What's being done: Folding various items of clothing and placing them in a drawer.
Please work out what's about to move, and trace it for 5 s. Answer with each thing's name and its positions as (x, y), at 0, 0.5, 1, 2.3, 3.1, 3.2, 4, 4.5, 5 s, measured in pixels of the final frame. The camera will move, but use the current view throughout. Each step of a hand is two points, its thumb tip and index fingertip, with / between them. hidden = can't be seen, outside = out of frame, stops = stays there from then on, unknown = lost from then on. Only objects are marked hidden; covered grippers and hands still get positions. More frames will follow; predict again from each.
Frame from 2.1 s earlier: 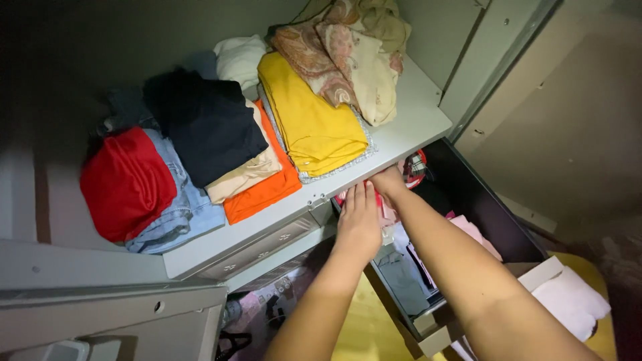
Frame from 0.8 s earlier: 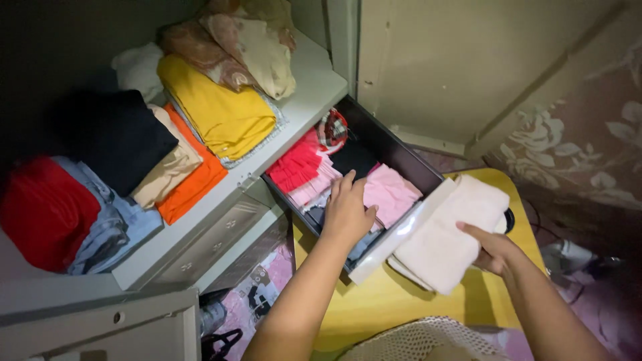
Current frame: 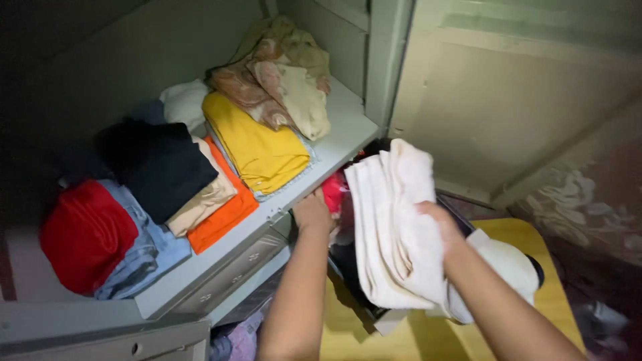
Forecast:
dark drawer with beige front: (386, 251) (386, 251) (386, 251) (386, 251) (386, 251) (386, 251) (358, 202) (338, 180) (335, 197)
pale pink folded towel: (393, 226) (337, 174) (323, 175) (330, 157) (313, 183) (316, 181) hidden hidden hidden
white embroidered hair towel: (505, 269) (505, 269) (505, 269) (505, 269) (505, 269) (505, 269) (505, 269) (505, 269) (471, 282)
left hand: (337, 216)/(313, 178) (331, 200)/(323, 177) (330, 198)/(318, 178) (317, 214)/(311, 192) (316, 215)/(304, 198) (316, 213)/(305, 196) (364, 261)/(367, 239) (305, 192)/(305, 182) (381, 287)/(377, 272)
right hand: (418, 209)/(398, 206) (361, 185)/(346, 181) (347, 174)/(359, 167) (292, 187)/(293, 164) (340, 177)/(345, 162) (345, 179)/(349, 164) (411, 168)/(413, 160) (458, 234)/(459, 215) (487, 271)/(516, 267)

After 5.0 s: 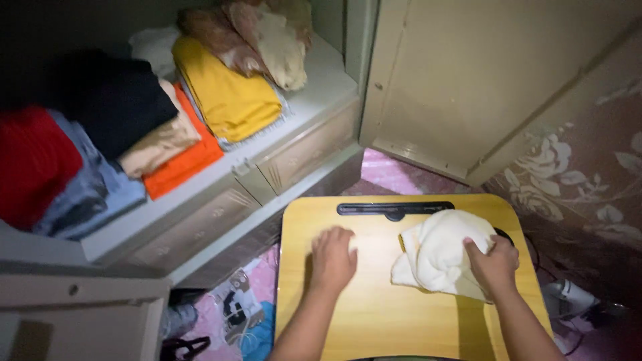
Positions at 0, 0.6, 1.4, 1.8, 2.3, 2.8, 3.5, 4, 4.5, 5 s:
white embroidered hair towel: (446, 253) outside outside (394, 345) outside outside (396, 308) (374, 325) (416, 305) (409, 292)
left hand: (355, 251)/(352, 236) (403, 294)/(390, 247) (305, 257)/(346, 242) (278, 219)/(332, 221) (328, 244)/(310, 237) (381, 263)/(362, 259) (341, 240)/(343, 214) (271, 238)/(254, 199) (328, 281)/(321, 253) (356, 302)/(347, 272)
right hand: (464, 245)/(493, 244) (467, 253)/(443, 245) (423, 249)/(401, 235) (424, 236)/(407, 221) (495, 200)/(490, 180) (510, 197)/(508, 183) (405, 253)/(411, 229) (477, 247)/(468, 240) (522, 283)/(538, 283) (506, 257)/(504, 266)

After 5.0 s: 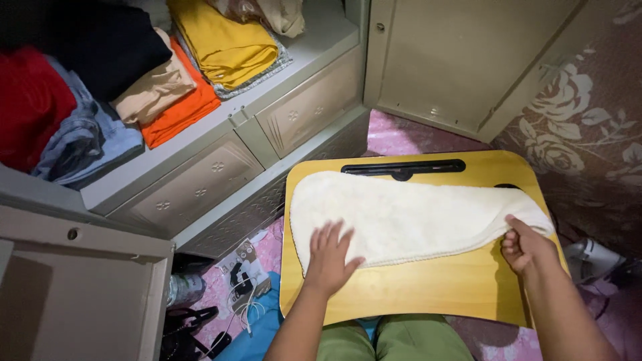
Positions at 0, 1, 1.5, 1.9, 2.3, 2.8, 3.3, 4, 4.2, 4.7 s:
white embroidered hair towel: (406, 219) (367, 219) (373, 215) (375, 225) (373, 233) (375, 236) (373, 232) (394, 225) (399, 227) (402, 230)
left hand: (359, 256)/(349, 228) (320, 244)/(311, 241) (309, 204)/(293, 195) (310, 202)/(309, 193) (302, 246)/(308, 239) (310, 241)/(293, 234) (325, 237)/(313, 230) (394, 220)/(399, 208) (384, 208)/(375, 189) (390, 211)/(369, 205)
right hand: (516, 217)/(515, 226) (386, 260)/(376, 249) (425, 184)/(435, 169) (425, 205)/(422, 192) (430, 205)/(426, 197) (432, 207)/(440, 198) (430, 216)/(434, 197) (405, 220)/(389, 217) (425, 221)/(402, 215) (423, 235)/(429, 224)

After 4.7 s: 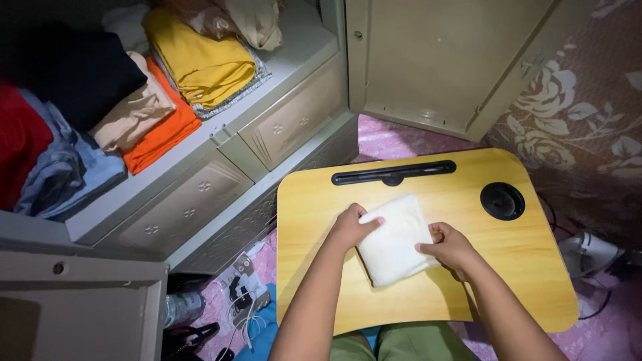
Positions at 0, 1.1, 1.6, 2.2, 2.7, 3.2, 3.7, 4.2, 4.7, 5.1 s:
white embroidered hair towel: (396, 241) (335, 84) (326, 72) (284, 17) (288, 26) stops
paisley fringed scarf: (231, 18) (231, 18) (221, 4) outside (264, 61) (371, 200) (376, 218) (375, 210) (387, 216) (388, 224)
left hand: (382, 223)/(362, 217) (264, 65)/(257, 61) (253, 19)/(232, 22) outside (234, 53)/(212, 27) (338, 213)/(328, 188) (355, 236)/(320, 229) (323, 214)/(320, 206) (315, 235)/(294, 215) (315, 258)/(304, 254)
right hand: (418, 246)/(423, 233) (352, 82)/(342, 85) (348, 68)/(339, 73) (287, 29)/(288, 33) (306, 121)/(307, 121) (394, 216)/(386, 181) (405, 269)/(417, 216) (423, 227)/(429, 224) (480, 257)/(467, 229) (486, 225)/(484, 241)

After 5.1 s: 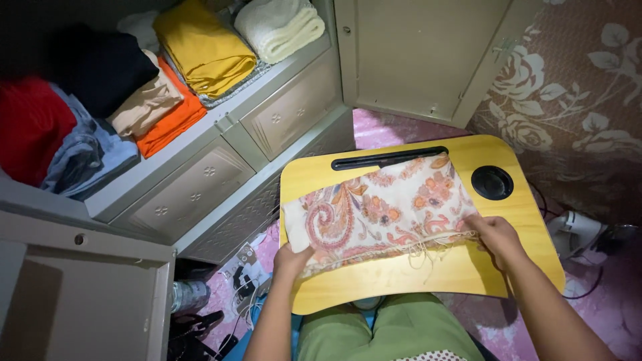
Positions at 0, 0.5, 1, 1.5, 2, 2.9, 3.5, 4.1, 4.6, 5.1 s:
paisley fringed scarf: (379, 214) (383, 213) (386, 216) (393, 215) (420, 173) (410, 217) stops
left hand: (310, 247)/(300, 244) (308, 247)/(297, 243) (297, 236)/(290, 234) (292, 235)/(281, 239) (278, 186)/(276, 185) (392, 254)/(390, 251) (388, 259)/(387, 251) (398, 253)/(393, 247) (395, 232)/(396, 228) (391, 261)/(391, 259)
right hand: (472, 211)/(471, 227) (480, 226)/(494, 211) (486, 217)/(486, 210) (505, 243)/(508, 228) (550, 173)/(545, 163) (399, 270)/(429, 277) (408, 261)/(428, 267) (409, 250)/(411, 249) (410, 246)/(405, 233) (521, 215)/(514, 214)

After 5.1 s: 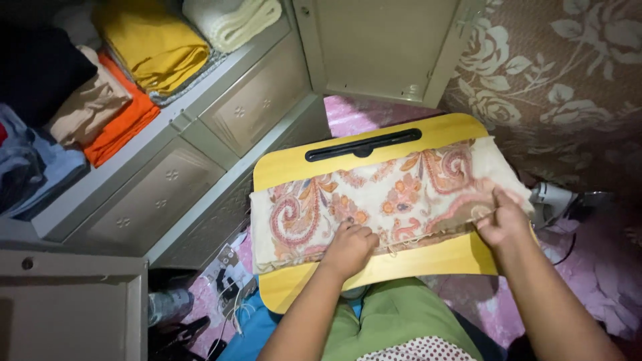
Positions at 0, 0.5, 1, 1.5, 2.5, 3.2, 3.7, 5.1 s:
paisley fringed scarf: (386, 204) (382, 207) (385, 207) (385, 206) (387, 208) (358, 211) (332, 213) (355, 205)
left hand: (372, 250)/(372, 248) (377, 253)/(371, 247) (378, 251)/(371, 247) (377, 253)/(374, 244) (347, 244)/(334, 208) (340, 226)/(336, 213) (301, 233)/(295, 220) (309, 257)/(300, 242)
right hand: (496, 191)/(490, 190) (506, 205)/(530, 208) (515, 181)/(518, 182) (512, 192)/(516, 188) (488, 206)/(526, 208) (407, 178)/(419, 136) (341, 233)/(333, 218) (325, 246)/(321, 237)

